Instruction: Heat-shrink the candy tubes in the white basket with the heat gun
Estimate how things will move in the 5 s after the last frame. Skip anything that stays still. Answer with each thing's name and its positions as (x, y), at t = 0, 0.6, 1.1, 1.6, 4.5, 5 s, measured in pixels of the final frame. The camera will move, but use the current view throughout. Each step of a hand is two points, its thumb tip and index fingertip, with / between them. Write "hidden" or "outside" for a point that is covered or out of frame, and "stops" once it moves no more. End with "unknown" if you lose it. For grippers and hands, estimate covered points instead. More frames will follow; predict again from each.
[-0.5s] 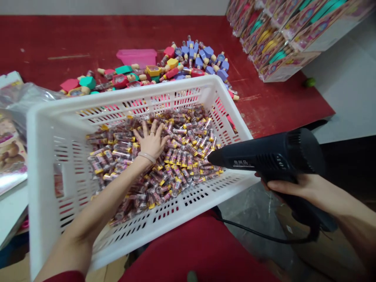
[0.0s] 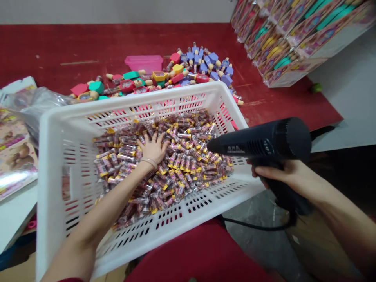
black heat gun: (267, 147) (255, 107) (220, 118) (228, 174) hidden (204, 151)
pile of yellow-capped candy tubes: (162, 166) (165, 166) (164, 164) (165, 162) (161, 155) (161, 157)
left hand: (168, 141)/(163, 133) (179, 148)/(173, 137) (212, 166)/(213, 158) (145, 208)/(144, 174) (124, 156)/(121, 142) unknown
right hand: (253, 168)/(256, 167) (238, 127)/(239, 133) (212, 138)/(217, 141) (237, 199)/(235, 192) unknown

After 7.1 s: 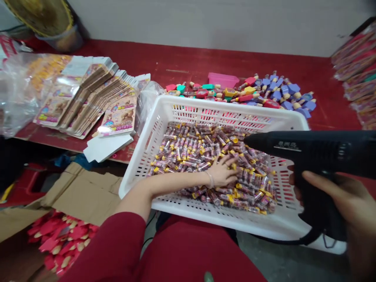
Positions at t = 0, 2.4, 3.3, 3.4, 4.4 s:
black heat gun: (317, 157) (222, 171) (252, 159) (251, 156) (230, 138)
pile of yellow-capped candy tubes: (211, 164) (204, 158) (208, 168) stops
left hand: (236, 175)/(240, 168) (192, 147)/(201, 140) (185, 186)/(183, 168) (188, 187)/(187, 167) (178, 169)/(184, 156)
right hand: (294, 173)/(297, 177) (218, 198)/(224, 195) (241, 179)/(246, 180) (239, 176)/(244, 177) (222, 151)/(224, 158)

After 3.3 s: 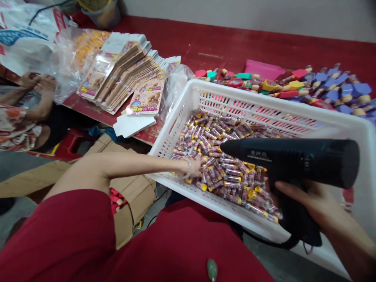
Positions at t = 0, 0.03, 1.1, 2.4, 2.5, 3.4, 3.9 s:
black heat gun: (291, 163) (291, 159) (270, 135) (301, 134) (277, 129) (229, 110) (218, 110)
pile of yellow-capped candy tubes: (226, 163) (226, 163) (229, 164) (242, 154) (242, 154) (230, 163) (231, 165)
left hand: (200, 176)/(200, 158) (203, 177)/(205, 158) (195, 158)/(203, 146) (358, 187)/(316, 164) (322, 173)/(295, 164) (209, 138)/(217, 146) (206, 142)/(223, 137)
right hand: (272, 181)/(275, 184) (271, 178)/(273, 180) (257, 147)/(255, 156) (275, 147)/(265, 146) (263, 150)/(251, 148) (225, 165)/(231, 147) (266, 142)/(267, 135)

